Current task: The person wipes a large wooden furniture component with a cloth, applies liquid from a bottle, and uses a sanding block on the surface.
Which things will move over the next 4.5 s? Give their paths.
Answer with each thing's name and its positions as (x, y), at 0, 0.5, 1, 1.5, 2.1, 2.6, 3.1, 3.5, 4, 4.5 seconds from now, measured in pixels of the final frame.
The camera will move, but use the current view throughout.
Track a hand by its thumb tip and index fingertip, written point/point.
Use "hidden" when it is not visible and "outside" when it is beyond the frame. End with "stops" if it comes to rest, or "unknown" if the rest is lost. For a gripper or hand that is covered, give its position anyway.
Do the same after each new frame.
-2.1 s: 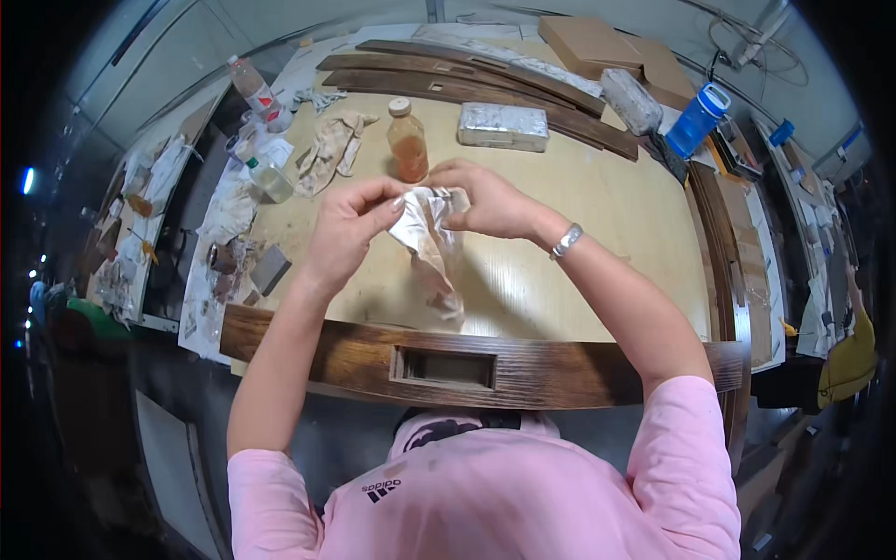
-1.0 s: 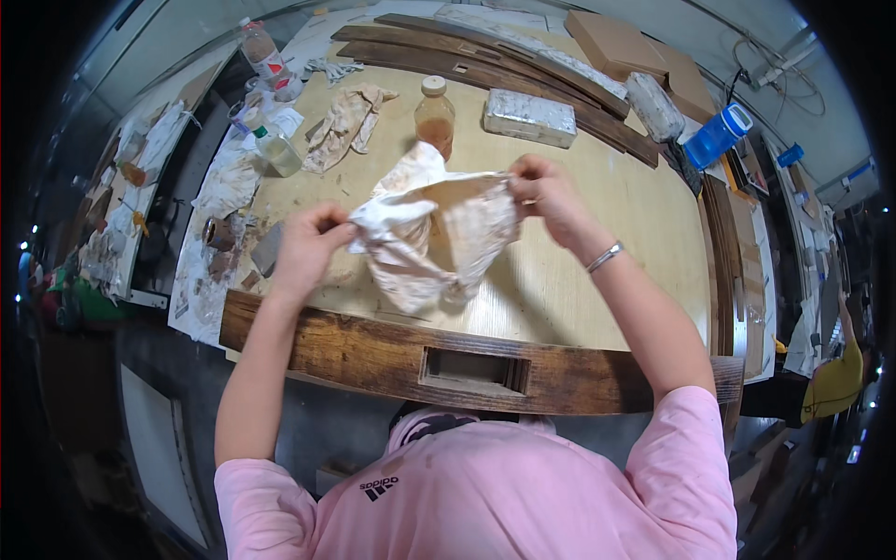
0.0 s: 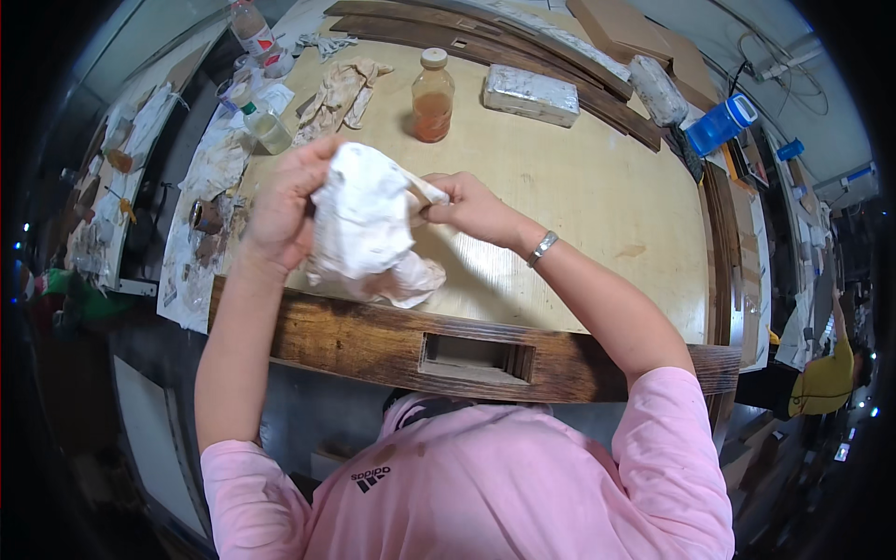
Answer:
stained white wiping cloth: (368, 224) (436, 218) (404, 247) (405, 209) (412, 234) (387, 239) (391, 236) (394, 237) (399, 236) (401, 234)
bottle of orange liquid: (433, 98) (433, 98) (433, 98) (433, 98) (430, 97) (412, 147) (453, 159) (448, 155) (439, 87) (424, 101)
left hand: (339, 154)/(362, 146) (391, 228)/(398, 198) (384, 218)/(399, 210) (411, 228)/(413, 198) (415, 246)/(421, 223) (374, 230)/(381, 200) (359, 209)/(384, 190) (362, 209)/(386, 191) (373, 214)/(395, 195) (376, 213)/(397, 197)
right hand: (425, 220)/(402, 201) (464, 149)/(441, 159) (428, 199)/(423, 177) (445, 151)/(407, 141) (416, 112)/(440, 84) (449, 174)/(428, 120) (492, 156)/(467, 135) (492, 158)/(468, 128) (435, 111)/(443, 74) (452, 123)/(473, 87)

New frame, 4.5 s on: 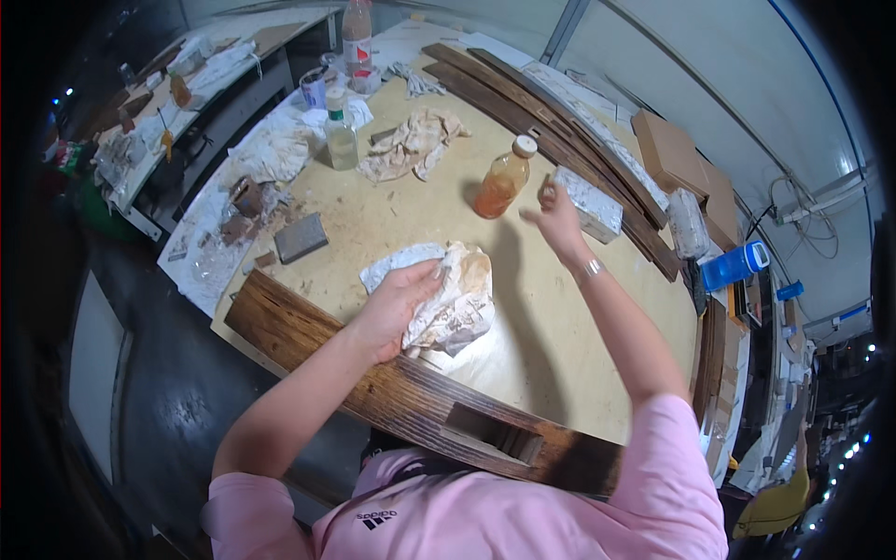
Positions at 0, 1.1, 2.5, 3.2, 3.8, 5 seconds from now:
stained white wiping cloth: (455, 298) (317, 380) (386, 394) (548, 488) (597, 470) (675, 503)
left hand: (441, 272)/(461, 263) (385, 407)/(396, 382) (440, 370)/(456, 356) (544, 466)/(568, 451) (470, 349)/(449, 344) (455, 336)/(443, 331)
right hand: (519, 207)/(545, 179) (540, 473)/(572, 412) (536, 460)/(572, 405) (581, 488)/(576, 451) (534, 457)/(556, 425) (708, 486)/(709, 484)

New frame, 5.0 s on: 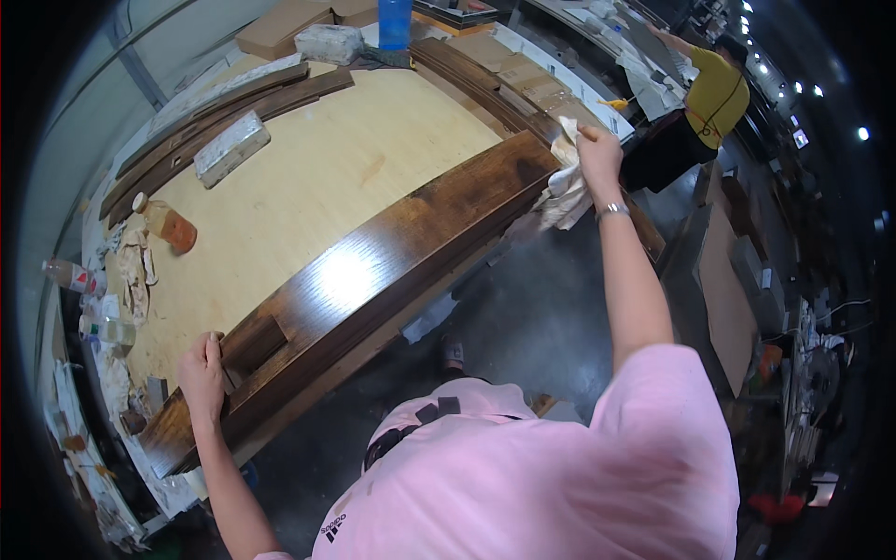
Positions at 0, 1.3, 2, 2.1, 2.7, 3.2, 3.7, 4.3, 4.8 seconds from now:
stained white wiping cloth: (564, 179) (503, 180) (570, 151) (542, 137) (529, 191) (350, 361) (139, 428) (225, 396) (146, 450)
left hand: (208, 335)/(215, 338) (206, 340)/(213, 344) (206, 340)/(211, 346) (205, 341)/(210, 348) (203, 338)/(208, 343) (233, 352)/(222, 327) (151, 434)/(115, 416) (244, 400)/(233, 378) (154, 463)/(147, 450)
right hand: (567, 133)/(569, 130) (441, 186)/(422, 172) (558, 111)/(557, 113) (543, 119)/(538, 116) (497, 200)/(490, 175) (346, 326)/(325, 325) (330, 332)/(295, 263) (335, 330)/(297, 266) (358, 322)/(308, 269)

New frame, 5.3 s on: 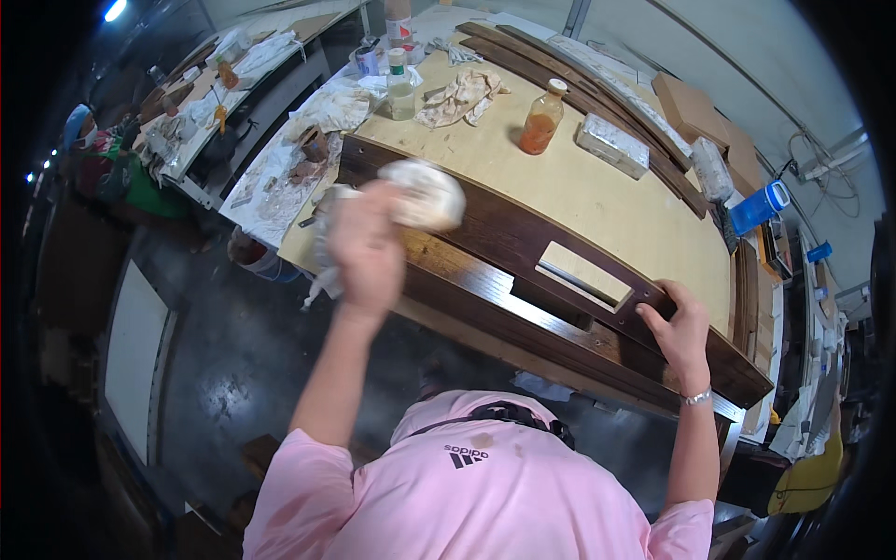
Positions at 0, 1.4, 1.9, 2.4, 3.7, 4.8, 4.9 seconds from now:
stained white wiping cloth: (406, 203) (523, 265) (526, 263) (495, 283) (313, 231) (372, 302) (371, 301)
dark wooden plank with rectangular slot: (588, 280) (751, 372) (744, 368) (747, 350) (746, 364) stops
small brown-grey sanding block: hidden hidden hidden hidden (335, 191) (418, 171) (417, 172)
left hand: (395, 208)/(396, 189) (527, 254)/(526, 245) (535, 249)/(528, 242) (572, 266)/(564, 257) (321, 205)/(315, 202) (384, 296)/(381, 232) (384, 296)/(379, 232)
right hand: (640, 312)/(659, 286) (737, 385)/(750, 388) (730, 377)/(741, 384) (752, 352)/(755, 351) (383, 244)/(383, 230) (375, 172)/(368, 159) (369, 178)/(359, 164)

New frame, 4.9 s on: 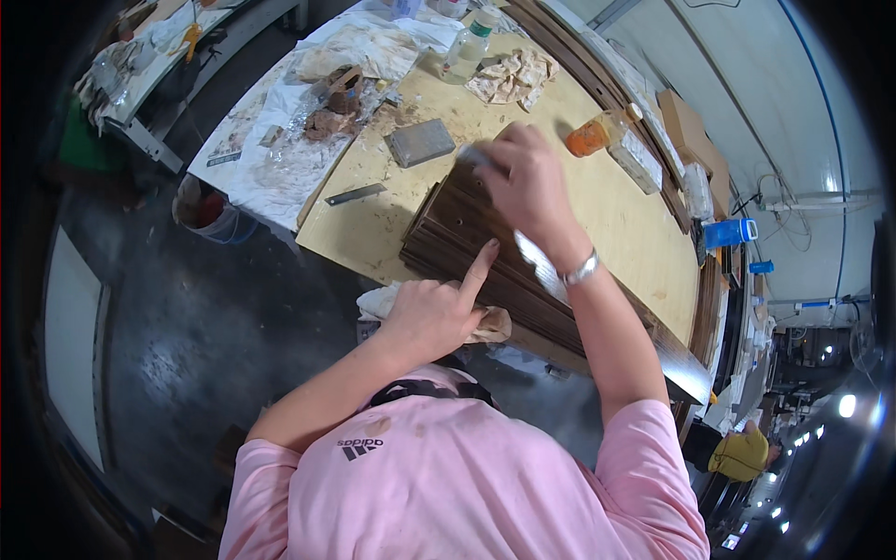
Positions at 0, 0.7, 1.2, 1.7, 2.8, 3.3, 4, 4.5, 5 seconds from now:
stained white wiping cloth: (473, 322) (478, 325) (472, 326) (444, 328) (522, 226) (494, 203) (484, 191) (501, 198) (558, 244)
small brown-grey sanding block: (476, 157) (481, 161) (626, 288) (662, 320) (703, 371) (692, 397) (674, 394) (679, 397) (582, 334)
left hand: (482, 315)/(487, 243) (475, 317)/(485, 241) (466, 314)/(481, 243) (432, 297)/(458, 237) (533, 219)/(522, 214) (501, 193)/(489, 193) (495, 180)/(479, 180) (513, 188)/(499, 186) (567, 225)/(547, 223)
right hand: (482, 174)/(473, 154) (481, 162)/(497, 169) (626, 284)/(630, 297) (664, 317)/(666, 327) (710, 368)/(707, 374) (699, 398)/(700, 393) (687, 400)/(697, 397) (687, 401)/(696, 397) (621, 355)/(637, 346)

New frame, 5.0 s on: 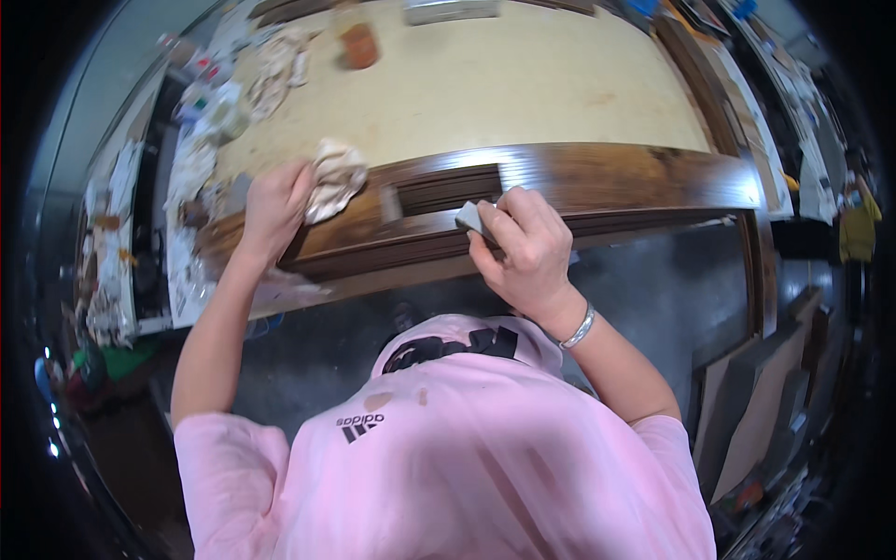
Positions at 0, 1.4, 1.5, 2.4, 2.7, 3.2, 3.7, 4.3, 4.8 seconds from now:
stained white wiping cloth: (330, 182) (266, 211) (219, 241) (260, 218) (255, 220) (250, 218) (237, 232) (242, 230) (252, 221)
small brown-grey sanding block: (476, 223) (443, 215) (370, 202) (237, 243) (218, 251) stops
left hand: (307, 168)/(303, 179) (254, 201)/(252, 201) (282, 221)/(278, 184) (185, 258)/(201, 259) (180, 354)/(197, 341) (230, 451)/(224, 453) (236, 426)/(241, 423) (280, 485)/(266, 461) (243, 442)/(234, 410)
right hand: (482, 232)/(484, 209) (465, 217)/(477, 194) (347, 217)/(357, 177) (294, 220)/(298, 201) (290, 223)/(298, 204) (283, 221)/(297, 211) (274, 223)/(281, 208) (279, 228)/(285, 212) (292, 226)/(301, 216)

